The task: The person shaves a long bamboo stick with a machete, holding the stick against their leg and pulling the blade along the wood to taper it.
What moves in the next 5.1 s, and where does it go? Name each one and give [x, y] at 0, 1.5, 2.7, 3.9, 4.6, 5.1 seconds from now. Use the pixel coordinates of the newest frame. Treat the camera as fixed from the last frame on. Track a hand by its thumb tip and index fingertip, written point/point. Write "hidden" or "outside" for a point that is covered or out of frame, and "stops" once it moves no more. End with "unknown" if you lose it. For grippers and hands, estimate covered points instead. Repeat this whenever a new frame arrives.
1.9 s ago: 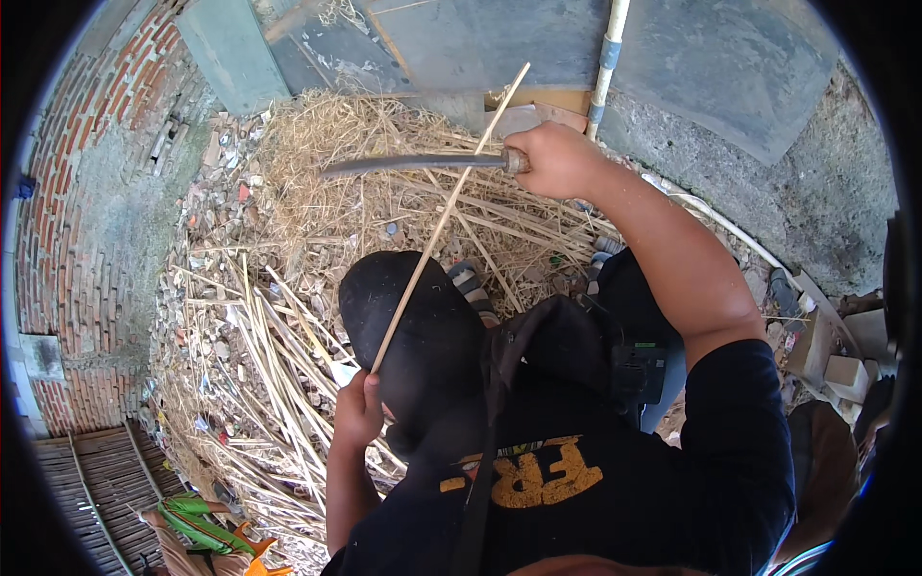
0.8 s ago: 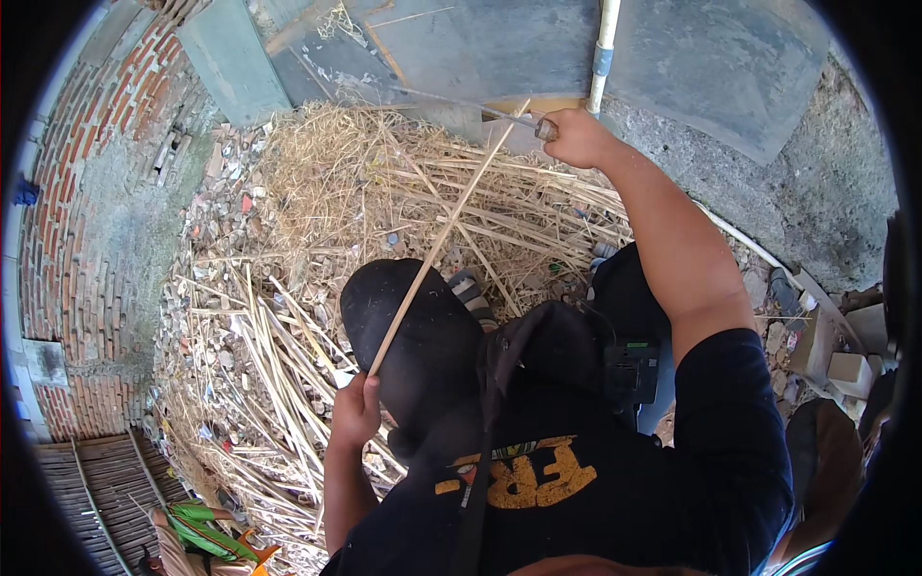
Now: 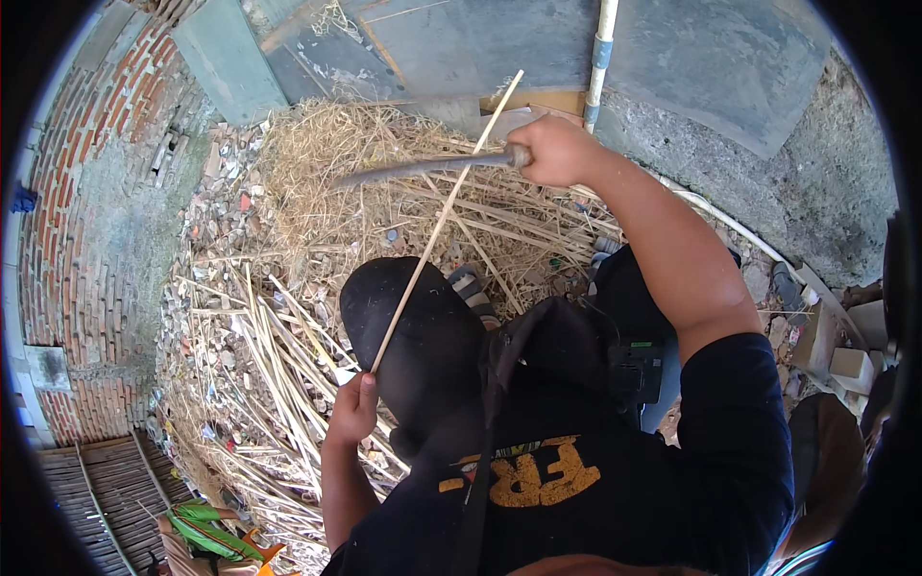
machete with wooden handle: [447, 164] [434, 166] [434, 187] [551, 57] [444, 186] [431, 169]
right hand: [531, 168]/[521, 158] [523, 173]/[514, 160] [524, 176]/[520, 164] [592, 108]/[595, 102] [525, 189]/[516, 170] [514, 178]/[512, 167]

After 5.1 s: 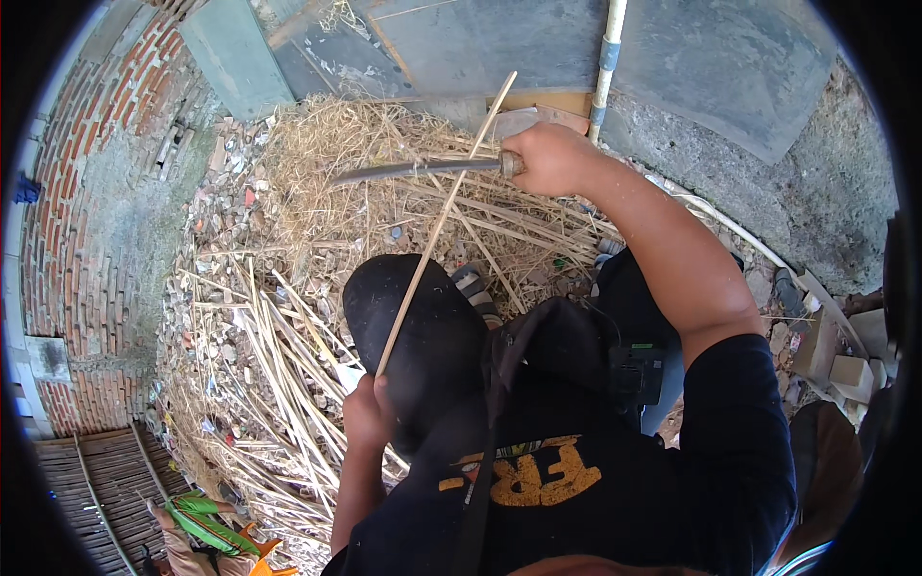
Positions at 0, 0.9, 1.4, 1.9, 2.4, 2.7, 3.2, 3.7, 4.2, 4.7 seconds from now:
machete with wooden handle: [439, 166] [432, 173] [423, 204] [426, 223] [425, 191] [415, 207] [433, 192] [420, 220] [420, 198] [450, 162]
right hand: [522, 177]/[520, 165] [516, 183]/[507, 172] [509, 192]/[499, 179] [506, 198]/[501, 188] [504, 191]/[499, 181] [503, 197]/[495, 188] [521, 189]/[514, 179] [507, 203]/[501, 193] [504, 206]/[494, 198] [517, 172]/[510, 161]

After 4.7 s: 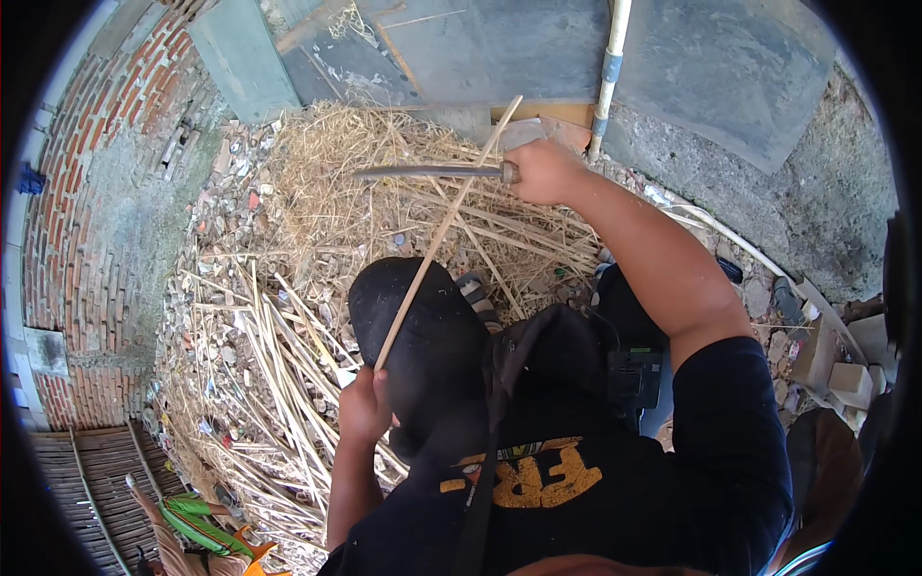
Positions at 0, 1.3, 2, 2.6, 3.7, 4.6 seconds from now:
long thin bamboo stick: [444, 228] [448, 214] [439, 209] [153, 209] [343, 346] [352, 349]
machete with wooden handle: [451, 171] [452, 162] [480, 85] [460, 106] [424, 209] [415, 224]
left hand: [381, 370]/[380, 384] [378, 370]/[376, 382] [371, 369]/[377, 383] [244, 361]/[261, 367] [328, 352]/[335, 339] [313, 368]/[318, 356]
right hand: [517, 182]/[510, 171] [527, 175]/[522, 167] [550, 132]/[545, 120] [529, 139]/[535, 117] [508, 227]/[492, 211] [509, 253]/[504, 238]

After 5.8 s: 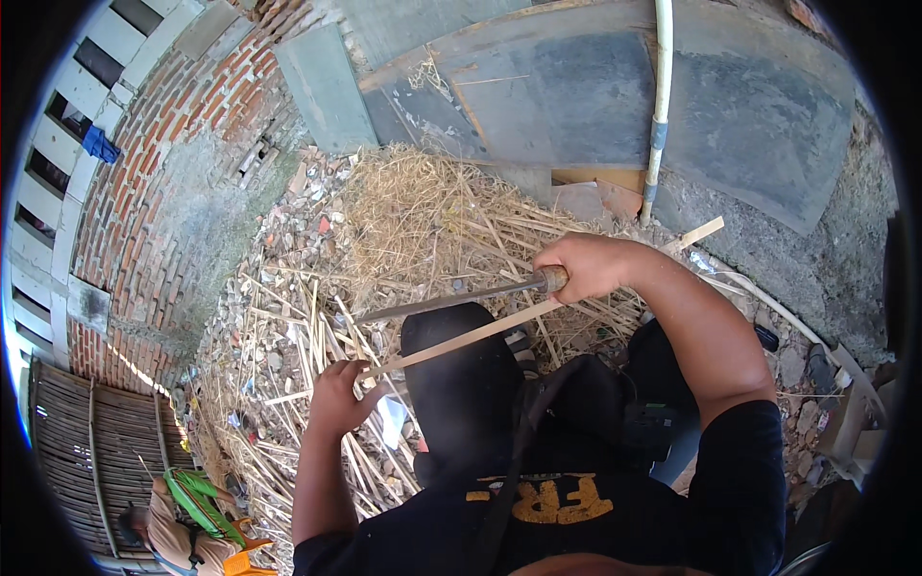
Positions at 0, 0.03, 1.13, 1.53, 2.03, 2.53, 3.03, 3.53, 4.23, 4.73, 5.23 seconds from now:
long thin bamboo stick: [490, 330] [491, 330] [477, 246] [505, 257] [495, 255] [502, 261] [512, 266] [506, 264] [514, 267] stops
machete with wooden handle: [473, 297] [473, 300] [493, 269] [487, 277] [510, 213] [500, 242] [487, 273] [483, 250] [499, 240] [511, 206] [505, 221]
left hand: [383, 385]/[368, 367] [385, 384]/[370, 368] [411, 408]/[419, 421] [419, 412]/[426, 422] [421, 411]/[424, 420] [419, 422]/[418, 429] [425, 424]/[420, 425] [422, 419]/[417, 431] [424, 414]/[418, 423] stops
right hand: [559, 300]/[551, 286] [561, 302]/[553, 288] [561, 272]/[557, 256] [555, 283]/[549, 267] [556, 249]/[560, 238] [565, 264]/[563, 257] [565, 275]/[561, 268] [553, 264]/[554, 257] [566, 254]/[562, 246] [569, 234]/[566, 216] [573, 248]/[568, 240]

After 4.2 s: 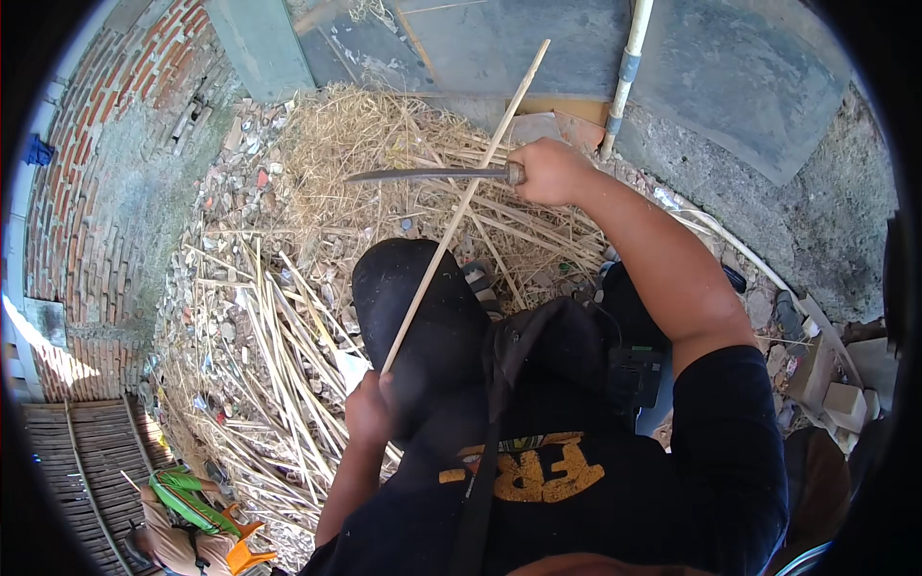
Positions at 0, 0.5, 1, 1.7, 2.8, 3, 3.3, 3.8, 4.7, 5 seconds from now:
machete with wooden handle: [448, 173] [460, 135] [454, 152] [430, 207] [455, 154] [458, 135] [457, 153] [449, 184] [437, 206] [435, 164]
right hand: [525, 184]/[520, 176] [527, 163]/[522, 145] [532, 178]/[526, 170] [519, 197]/[510, 191] [534, 175]/[528, 165] [530, 165]/[529, 149] [535, 175]/[529, 162] [533, 189]/[525, 181] [521, 195]/[517, 184] [522, 188]/[519, 182]

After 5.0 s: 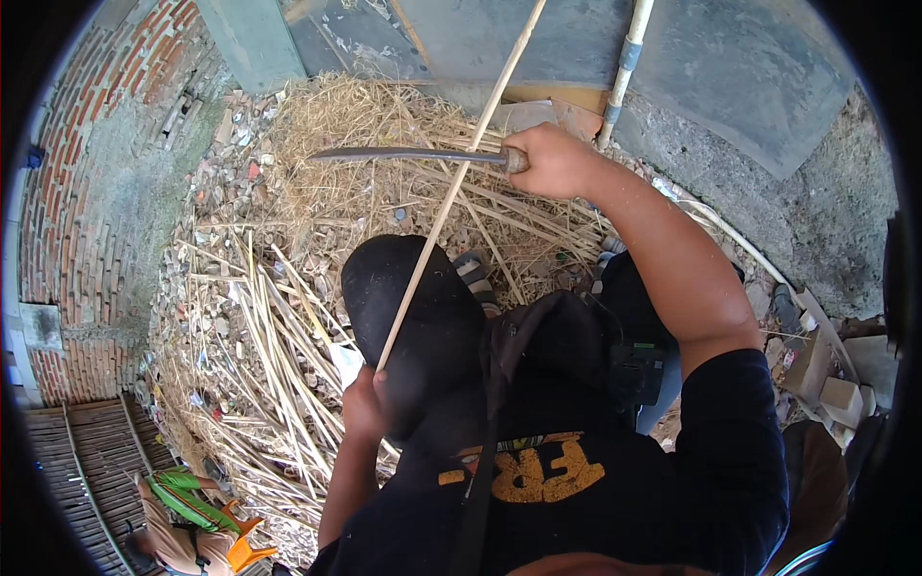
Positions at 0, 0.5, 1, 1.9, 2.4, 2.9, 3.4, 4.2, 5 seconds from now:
machete with wooden handle: [432, 154] [439, 144] [446, 154] [454, 149] [440, 218] [444, 203] [457, 162] [482, 108] [475, 145]
right hand: [522, 180]/[519, 173] [528, 168]/[523, 160] [532, 169]/[525, 161] [537, 162]/[529, 153] [531, 193]/[519, 185] [537, 186]/[529, 180] [543, 175]/[536, 164] [547, 146]/[545, 133] [543, 176]/[546, 164]

